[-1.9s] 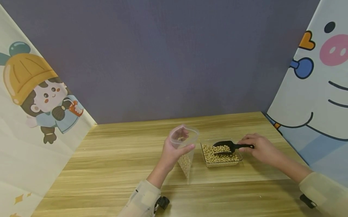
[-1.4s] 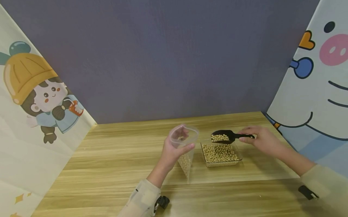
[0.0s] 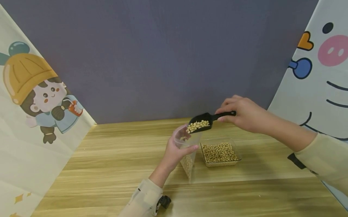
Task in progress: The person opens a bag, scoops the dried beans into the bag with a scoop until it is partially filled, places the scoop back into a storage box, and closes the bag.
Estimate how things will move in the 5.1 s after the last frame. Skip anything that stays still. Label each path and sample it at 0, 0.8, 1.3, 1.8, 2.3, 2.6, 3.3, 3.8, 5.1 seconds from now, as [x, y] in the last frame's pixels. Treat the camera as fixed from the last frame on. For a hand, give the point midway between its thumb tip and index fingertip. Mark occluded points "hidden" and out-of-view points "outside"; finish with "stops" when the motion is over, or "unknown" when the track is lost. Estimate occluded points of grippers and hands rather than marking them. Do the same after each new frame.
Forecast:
black plastic scoop: [206, 121] [206, 121] [215, 117] [236, 132] [240, 145] [237, 148] [229, 152] [224, 152] [231, 148]
right hand: [219, 119] [219, 119] [230, 115] [249, 130] [251, 142] [248, 146] [237, 154] [232, 155] [243, 150]

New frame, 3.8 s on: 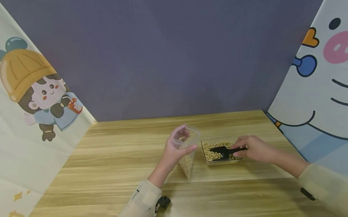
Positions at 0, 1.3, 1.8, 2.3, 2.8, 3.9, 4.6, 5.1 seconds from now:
black plastic scoop: [225, 151] [232, 147] [230, 123] [212, 124] [208, 125] [230, 123] [238, 141] [232, 145]
right hand: [233, 155] [245, 149] [245, 123] [226, 121] [221, 123] [246, 122] [250, 141] [244, 144]

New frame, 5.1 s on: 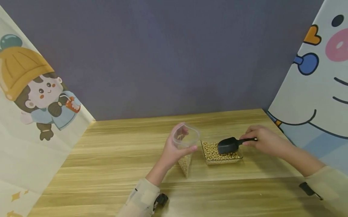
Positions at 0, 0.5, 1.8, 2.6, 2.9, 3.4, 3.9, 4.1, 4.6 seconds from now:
black plastic scoop: [232, 145] [226, 147] [223, 145] [226, 125] [220, 114] [209, 114] [201, 121] [199, 123] [199, 124]
right hand: [244, 144] [236, 148] [234, 148] [241, 127] [236, 114] [224, 114] [214, 121] [211, 124] [209, 126]

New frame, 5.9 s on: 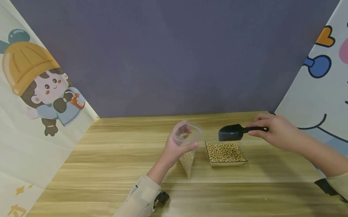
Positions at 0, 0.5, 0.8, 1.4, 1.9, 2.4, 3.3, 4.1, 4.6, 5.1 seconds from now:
black plastic scoop: [236, 131] [243, 141] [238, 143] [228, 145] [225, 145] [225, 145] [224, 145] [228, 134] [224, 117] [215, 119]
right hand: [251, 132] [255, 143] [249, 145] [239, 146] [236, 149] [236, 148] [234, 147] [241, 136] [239, 118] [230, 119]

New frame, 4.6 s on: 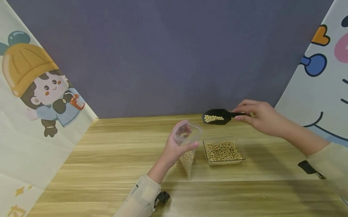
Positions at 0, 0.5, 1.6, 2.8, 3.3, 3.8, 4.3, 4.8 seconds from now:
black plastic scoop: [222, 116] [212, 118] [207, 122] [226, 123] [244, 142] [242, 146] [237, 149] [232, 151]
clear plastic zip bag: [188, 148] [188, 148] [189, 149] [183, 143] [181, 144] stops
left hand: [195, 133] [195, 133] [198, 133] [189, 130] stops
right hand: [236, 117] [227, 118] [219, 123] [242, 125] [256, 139] [252, 142] [248, 149] [242, 151]

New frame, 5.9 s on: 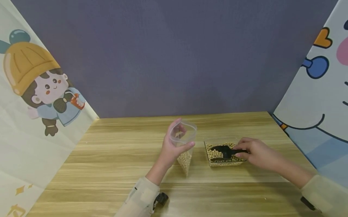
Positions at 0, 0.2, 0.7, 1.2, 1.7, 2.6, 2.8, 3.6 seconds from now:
black plastic scoop: [226, 152] [225, 152] [225, 151] [227, 150] [231, 141] [221, 117] [215, 120] [201, 128]
left hand: [189, 131] [189, 131] [189, 132] [190, 132] [190, 132] [193, 134] stops
right hand: [236, 154] [234, 154] [235, 153] [238, 151] [243, 143] [237, 117] [229, 121] [207, 126]

